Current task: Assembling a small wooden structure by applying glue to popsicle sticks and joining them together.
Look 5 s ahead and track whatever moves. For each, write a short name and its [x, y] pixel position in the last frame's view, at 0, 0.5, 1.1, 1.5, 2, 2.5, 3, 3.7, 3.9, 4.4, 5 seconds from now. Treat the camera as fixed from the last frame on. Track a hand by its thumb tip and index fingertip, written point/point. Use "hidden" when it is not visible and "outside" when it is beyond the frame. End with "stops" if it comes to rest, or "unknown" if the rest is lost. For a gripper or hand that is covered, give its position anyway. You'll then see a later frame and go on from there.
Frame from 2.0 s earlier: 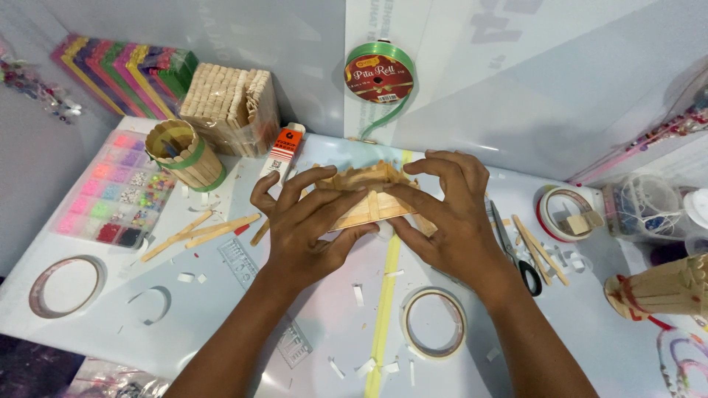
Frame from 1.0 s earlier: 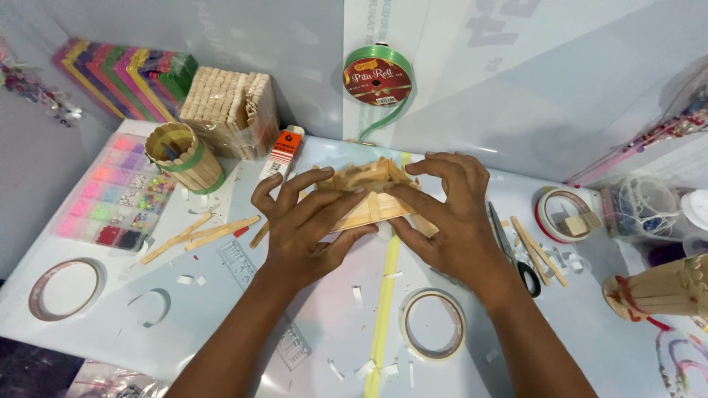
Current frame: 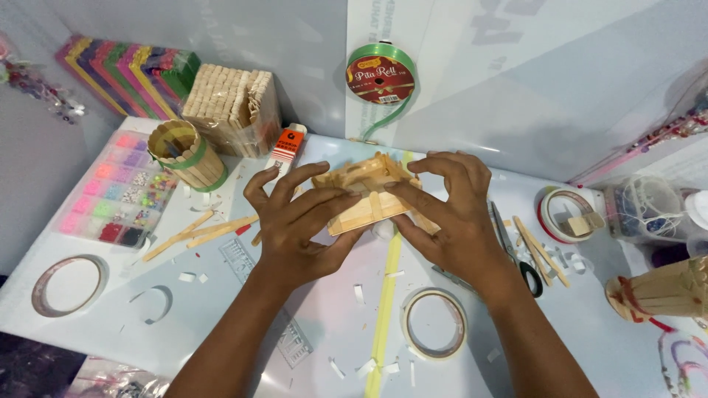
popsicle stick box: [370, 195] [371, 196] [370, 196] [364, 188] [363, 180] [360, 180] [363, 188] stops
small white glue bottle: [384, 229] [384, 229] [384, 229] [384, 229] [384, 229] [383, 225] [430, 193] [380, 211] [375, 212] [375, 211] [394, 203]
left hand: [363, 212]/[357, 203] [361, 213]/[356, 205] [364, 214]/[359, 206] [357, 204]/[346, 195] [359, 201]/[345, 190] [354, 203]/[348, 194] [360, 204]/[350, 186] [369, 219]/[364, 192] [369, 219]/[363, 195] [370, 215]/[365, 196] [363, 217]/[370, 182]
right hand: [394, 205]/[391, 186] [384, 212]/[390, 182] [385, 212]/[388, 188] [425, 207]/[438, 175] [374, 245]/[383, 215] [372, 236]/[380, 224] [432, 203]/[429, 197] [403, 216]/[391, 205] [401, 214]/[389, 205] [402, 215]/[388, 206] [416, 210]/[399, 194]

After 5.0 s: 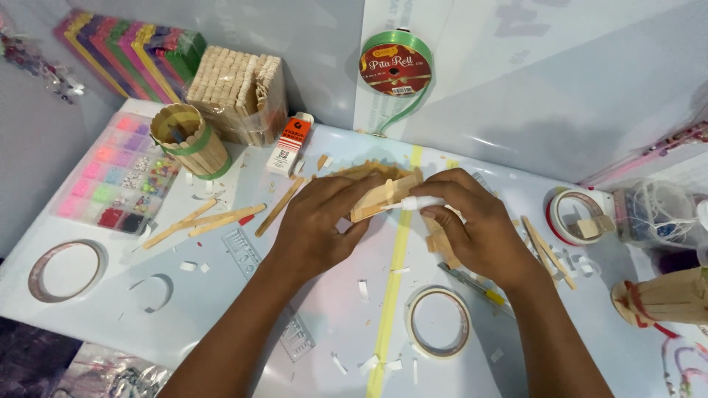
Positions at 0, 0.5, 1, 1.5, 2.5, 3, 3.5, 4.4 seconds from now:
small white glue bottle: [418, 202] [414, 204] [414, 205] [414, 205] [464, 173] [464, 172] [469, 169] [440, 179]
left hand: [373, 212]/[383, 177] [368, 210]/[376, 175] [372, 211]/[378, 180] [372, 207]/[380, 179] [376, 204]/[376, 173] [368, 203]/[369, 177] [370, 205]/[367, 178] [361, 200]/[358, 174]
right hand: [428, 207]/[411, 190] [429, 211]/[411, 194] [427, 210]/[411, 195] [425, 211]/[410, 197] [474, 170]/[456, 150] [476, 169]/[460, 149] [479, 167]/[463, 144] [433, 185]/[428, 173]

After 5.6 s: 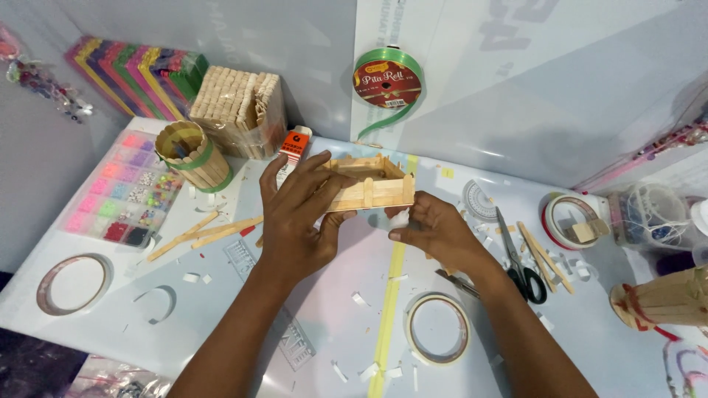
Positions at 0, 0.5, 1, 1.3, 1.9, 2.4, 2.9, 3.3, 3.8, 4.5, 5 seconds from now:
left hand: [359, 207]/[355, 180] [363, 208]/[359, 183] stops
right hand: [391, 242]/[390, 213] [404, 248]/[428, 157] [376, 224]/[395, 164] [373, 214]/[379, 182] [374, 212]/[380, 185] [372, 211]/[381, 184] [374, 212]/[382, 185] [373, 212]/[382, 186] [373, 211]/[382, 186] [377, 209]/[381, 181] [378, 207]/[379, 180]

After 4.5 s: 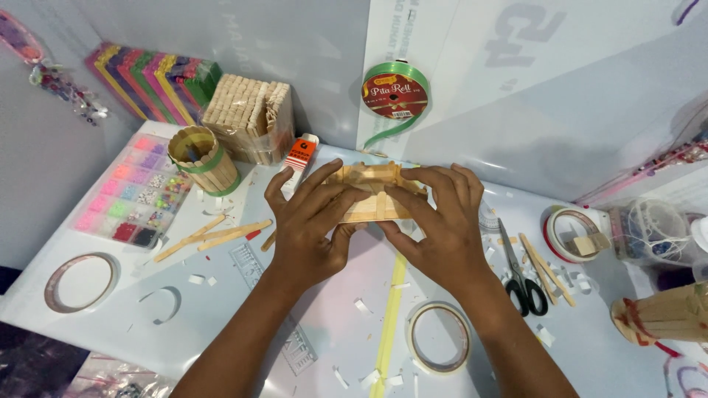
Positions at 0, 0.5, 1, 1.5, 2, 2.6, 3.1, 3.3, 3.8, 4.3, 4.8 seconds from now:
small white glue bottle: [403, 227] [403, 227] [403, 227] [403, 227] [403, 227] [403, 227] [403, 227] [403, 227] [403, 227] [404, 226] [426, 224]
right hand: [383, 216]/[387, 189] [384, 214]/[386, 188] [387, 210]/[387, 187] [386, 211]/[385, 189] [383, 212]/[382, 190] [383, 216]/[384, 190] [419, 235]/[444, 164] [413, 251]/[429, 190] [402, 244]/[403, 216] [399, 240]/[402, 231] [419, 233]/[416, 222]

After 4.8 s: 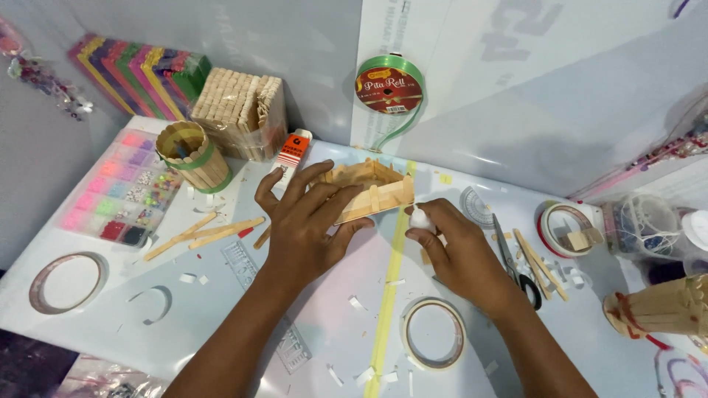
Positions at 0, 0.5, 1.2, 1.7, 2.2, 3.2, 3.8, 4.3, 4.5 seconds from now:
right hand: [415, 230]/[411, 219] [409, 234]/[408, 216] [413, 233]/[411, 218] [412, 232]/[410, 215] [412, 231]/[411, 216] [412, 231]/[409, 217] [412, 231]/[411, 216] [425, 225]/[418, 205] [427, 232]/[412, 215]

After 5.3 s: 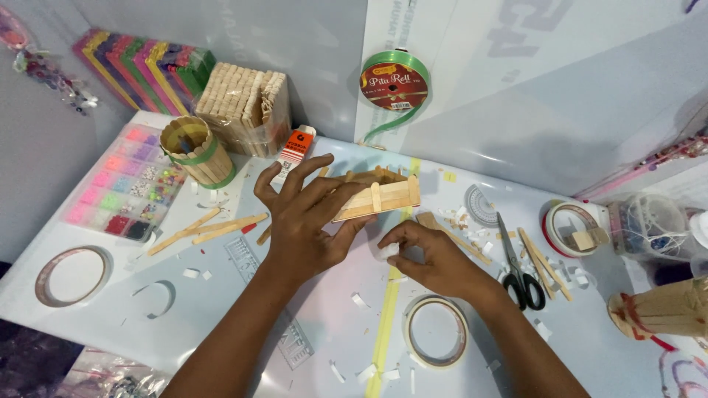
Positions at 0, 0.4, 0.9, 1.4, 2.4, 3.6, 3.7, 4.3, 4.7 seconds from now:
left hand: [373, 213]/[367, 187] [373, 213]/[367, 188] [371, 212]/[363, 188] [377, 219]/[370, 194] [381, 222]/[376, 198] stops
right hand: [391, 259]/[384, 244] [388, 261]/[380, 242] [413, 261]/[425, 222] [388, 220]/[394, 185] [389, 218]/[399, 192] stops

